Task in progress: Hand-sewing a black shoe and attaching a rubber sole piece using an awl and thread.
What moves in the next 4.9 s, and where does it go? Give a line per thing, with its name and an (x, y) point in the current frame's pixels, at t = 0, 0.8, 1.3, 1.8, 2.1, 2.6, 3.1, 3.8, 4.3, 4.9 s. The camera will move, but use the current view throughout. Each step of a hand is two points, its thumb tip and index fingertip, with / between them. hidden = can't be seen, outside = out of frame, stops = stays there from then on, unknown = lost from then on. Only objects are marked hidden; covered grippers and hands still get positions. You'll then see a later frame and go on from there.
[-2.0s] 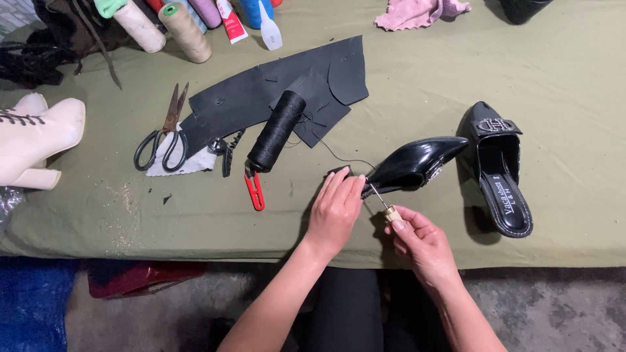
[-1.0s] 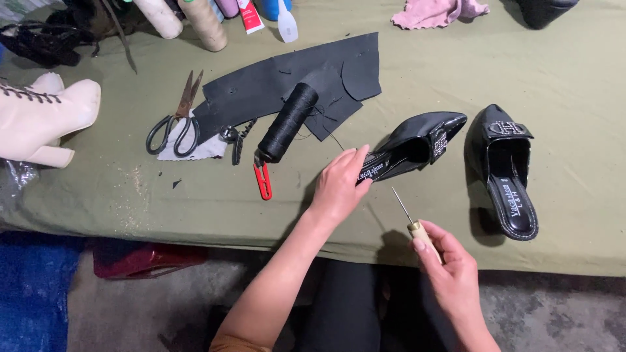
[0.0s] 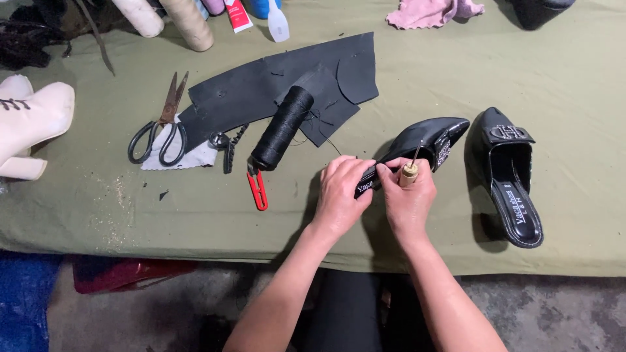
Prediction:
wooden-handled awl: (409, 173) (417, 177) (395, 175) (402, 185) (403, 186) (403, 178) (403, 184) (397, 168) (374, 173) (401, 163)
black thread strand: (335, 148) (335, 148) (335, 148) (335, 148) (335, 148) (335, 148) (335, 148) (335, 148) (345, 163) (366, 160)
right hand: (381, 167)/(392, 167) (389, 173)/(402, 178) (384, 164)/(394, 170) (394, 175)/(397, 184) (392, 176)/(396, 184) (385, 170)/(395, 172) (393, 173)/(397, 180) (384, 165)/(396, 163) (379, 163)/(384, 166) (394, 167)/(398, 163)

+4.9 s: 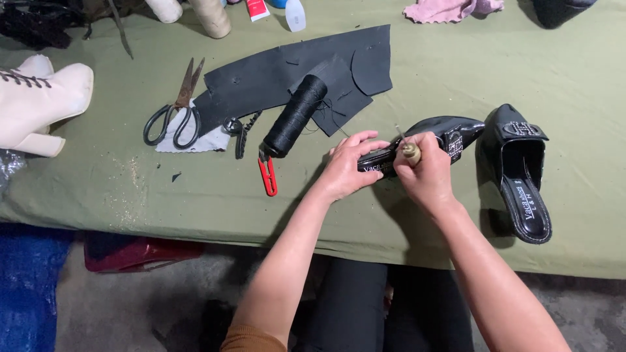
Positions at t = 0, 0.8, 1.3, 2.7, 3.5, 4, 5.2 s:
black pointed mule shoe: (423, 132) (426, 139) (424, 137) (429, 134) (421, 145) (426, 158) (425, 155)
wooden-handled awl: (411, 153) (421, 161) (396, 158) (392, 157) (428, 174) (425, 198) (424, 160)
black thread strand: (377, 144) (389, 147) (374, 144) (375, 154) (382, 162) (390, 176) (396, 150)
left hand: (380, 179)/(386, 145) (382, 179)/(389, 145) (379, 182)/(388, 149) (381, 160)/(386, 152) (384, 180)/(384, 149) (384, 190)/(386, 161) (389, 150)/(396, 143)
right hand: (403, 156)/(408, 152) (392, 163)/(407, 150) (393, 155)/(395, 155) (394, 159)/(402, 158) (414, 177)/(414, 173) (407, 202)/(408, 193) (397, 165)/(407, 138)

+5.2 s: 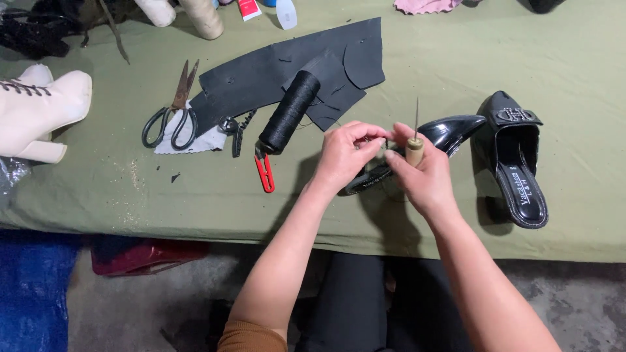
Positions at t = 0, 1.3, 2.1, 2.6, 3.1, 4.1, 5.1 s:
wooden-handled awl: (415, 149) (477, 182) (450, 168) (453, 181) stops
red thread snips: (264, 171) (264, 171) (264, 171) (257, 173) (265, 166) (368, 176) (354, 179)
black thread strand: (384, 140) (347, 173) (336, 181) (330, 168) (326, 167) (323, 155) (318, 159)
left hand: (380, 141)/(387, 133) (341, 172)/(332, 152) (334, 201)/(339, 188) (342, 202)/(341, 195) (336, 192)/(341, 194) (325, 157)/(332, 145) (317, 153)/(327, 148)
right hand: (388, 156)/(397, 128) (464, 194)/(490, 168) (440, 181)/(449, 169) (270, 173)/(268, 173) (276, 154)/(276, 157) (365, 191)/(366, 170) (361, 190)/(361, 176)

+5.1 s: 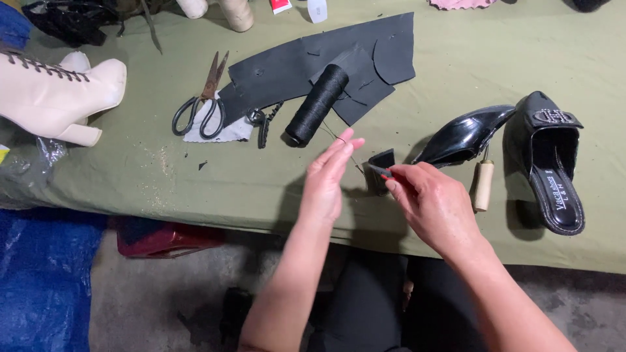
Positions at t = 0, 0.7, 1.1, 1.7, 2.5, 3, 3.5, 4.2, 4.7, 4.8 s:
black pointed mule shoe: (448, 144) (448, 144) (448, 144) (447, 145) (433, 149) (433, 149) (433, 149) (433, 149) (448, 139) (448, 138)
black pointed mule shoe: (549, 160) (549, 160) (549, 160) (549, 160) (565, 142) outside (601, 127) stops
wooden-handled awl: (483, 181) (483, 181) (483, 181) (483, 181) (483, 181) (483, 181) (483, 181) (481, 206) (393, 146) (397, 143)
red thread snips: (384, 173) hidden hidden (324, 154) stops
black thread strand: (350, 152) (371, 130) (370, 123) (406, 140) (394, 136) (386, 132) (381, 130) (384, 144) (374, 141) (375, 139)
left hand: (350, 146)/(360, 141) (366, 136)/(376, 135) (365, 134)/(372, 129) (402, 148)/(408, 143) (383, 139)/(390, 134) (375, 135)/(382, 131) (374, 135)/(380, 130) (384, 151)/(384, 156) (369, 150)/(372, 143) (371, 148)/(374, 140)
right hand: (392, 184)/(392, 171) (325, 190)/(323, 173) (352, 224)/(351, 203) (474, 137)/(486, 104) (565, 204)/(594, 157) outside (579, 185)/(611, 156) (455, 203)/(464, 209) (396, 162)/(394, 142) (399, 155)/(396, 137)

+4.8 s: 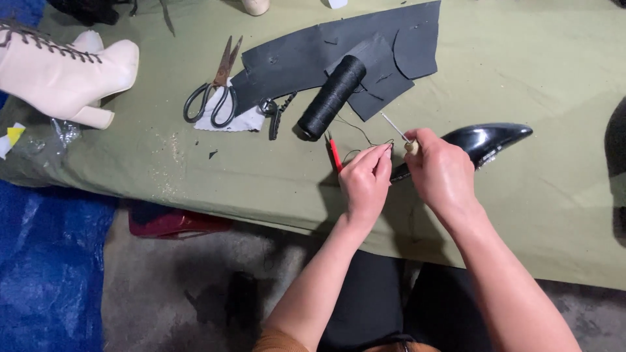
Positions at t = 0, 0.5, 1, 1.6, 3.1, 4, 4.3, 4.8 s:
black pointed mule shoe: (468, 146) (473, 138) (479, 148) (479, 148) (479, 148) (446, 178) (441, 188) (437, 186)
wooden-handled awl: (412, 146) (421, 144) (421, 134) hidden (455, 163) (506, 110) (503, 130) (494, 164)
black thread strand: (389, 142) (389, 142) (389, 146) (492, 217) (417, 163) (431, 119) (426, 132) (425, 153)
left hand: (384, 150)/(388, 143) (385, 153)/(389, 146) (386, 155)/(389, 149) (393, 158)/(398, 151) (405, 167)/(410, 161) (402, 186)/(409, 165) (404, 180)/(410, 172) (400, 177)/(412, 167)
right hand: (413, 158)/(412, 140) (422, 156)/(417, 135) (404, 157)/(402, 135) (615, 280)/outside (427, 165)/(431, 157) (478, 115)/(477, 114) (474, 132)/(466, 137) (470, 162)/(466, 167)

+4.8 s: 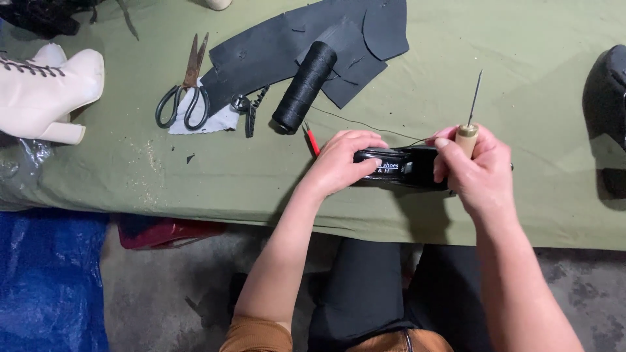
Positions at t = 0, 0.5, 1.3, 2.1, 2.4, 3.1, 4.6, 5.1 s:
black pointed mule shoe: (409, 166) (413, 165) (413, 162) (409, 167) (416, 163) (434, 168) (440, 165) (439, 163)
wooden-handled awl: (466, 138) (459, 152) (449, 151) (441, 140) (436, 170) (419, 203) (419, 181) (410, 182)
black thread strand: (396, 134) (398, 141) (413, 146) (402, 139) (384, 127) (383, 144) (373, 139) (363, 142)
left hand: (375, 161)/(386, 150) (387, 163)/(395, 144) (406, 149)/(412, 141) (391, 143)/(394, 140) (365, 125)/(365, 126) (367, 146)/(370, 147) (372, 148)/(380, 151) (370, 154)/(378, 154)
right hand: (442, 138)/(438, 144) (433, 149)/(435, 150) (426, 153)/(426, 153) (418, 143)/(418, 142) (431, 175)/(421, 161) (419, 214)/(411, 186) (428, 210)/(420, 188) (423, 216)/(415, 194)

